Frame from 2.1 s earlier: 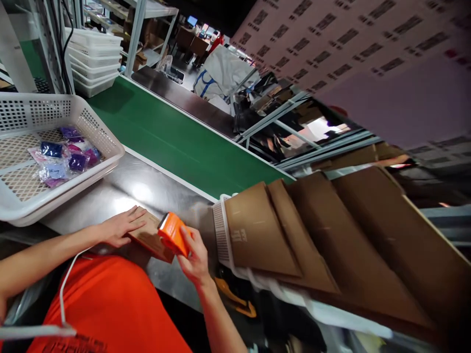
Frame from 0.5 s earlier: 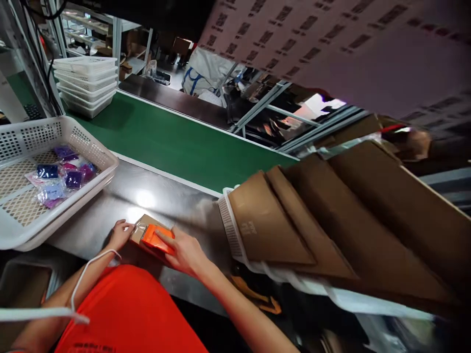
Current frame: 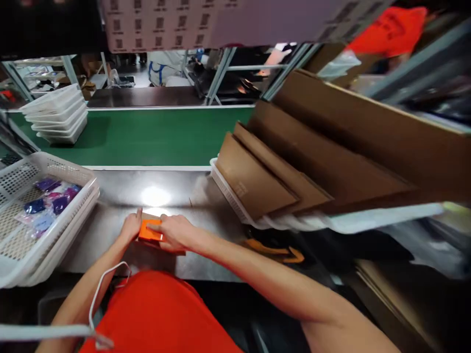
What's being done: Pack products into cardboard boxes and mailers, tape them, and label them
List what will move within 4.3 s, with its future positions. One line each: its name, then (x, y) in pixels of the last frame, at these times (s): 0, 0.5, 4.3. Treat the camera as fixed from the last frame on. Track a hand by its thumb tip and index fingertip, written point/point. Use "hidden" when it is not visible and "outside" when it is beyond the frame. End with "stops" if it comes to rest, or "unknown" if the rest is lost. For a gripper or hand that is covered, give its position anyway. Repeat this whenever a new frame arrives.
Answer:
small cardboard box: (156, 233) (159, 233) (137, 257)
orange tape dispenser: (152, 230) (251, 256) hidden
left hand: (142, 208)/(144, 223) (140, 206)/(138, 221) (126, 239)/(130, 231)
right hand: (162, 243)/(155, 231) (268, 270)/(241, 248) unknown

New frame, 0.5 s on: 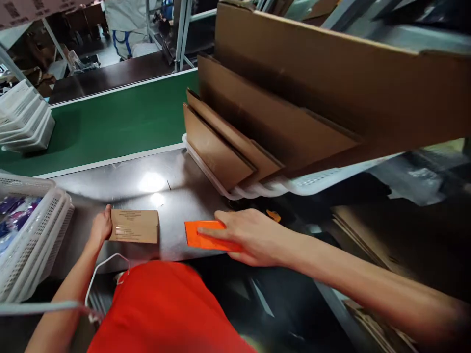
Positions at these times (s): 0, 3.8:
small cardboard box: (135, 227) (74, 274)
left hand: (109, 206)/(113, 220) (61, 259)/(70, 247)

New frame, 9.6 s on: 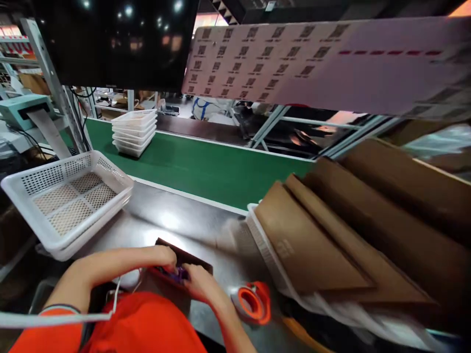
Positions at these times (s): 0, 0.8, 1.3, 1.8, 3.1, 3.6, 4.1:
small cardboard box: (180, 272) (173, 260) (170, 261) (174, 264) (175, 277) (173, 276) hidden
orange tape dispenser: (252, 302) (252, 302) (252, 302) (252, 302) (215, 289) (193, 282) (180, 281)
bunch of purple and blue packets: (175, 274) (171, 260) (171, 260) hidden hidden hidden hidden
right hand: (187, 277)/(180, 274) (179, 297)/(185, 281) (180, 286)/(180, 274) (221, 278)/(234, 277) (211, 291)/(212, 277) (196, 295)/(195, 269) (191, 295)/(179, 268)

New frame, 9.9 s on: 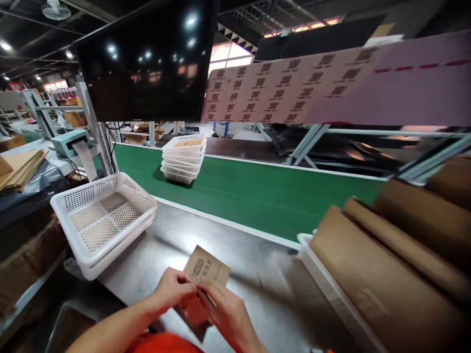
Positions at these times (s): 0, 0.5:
right hand: (203, 290)/(193, 288) (203, 294)/(200, 300)

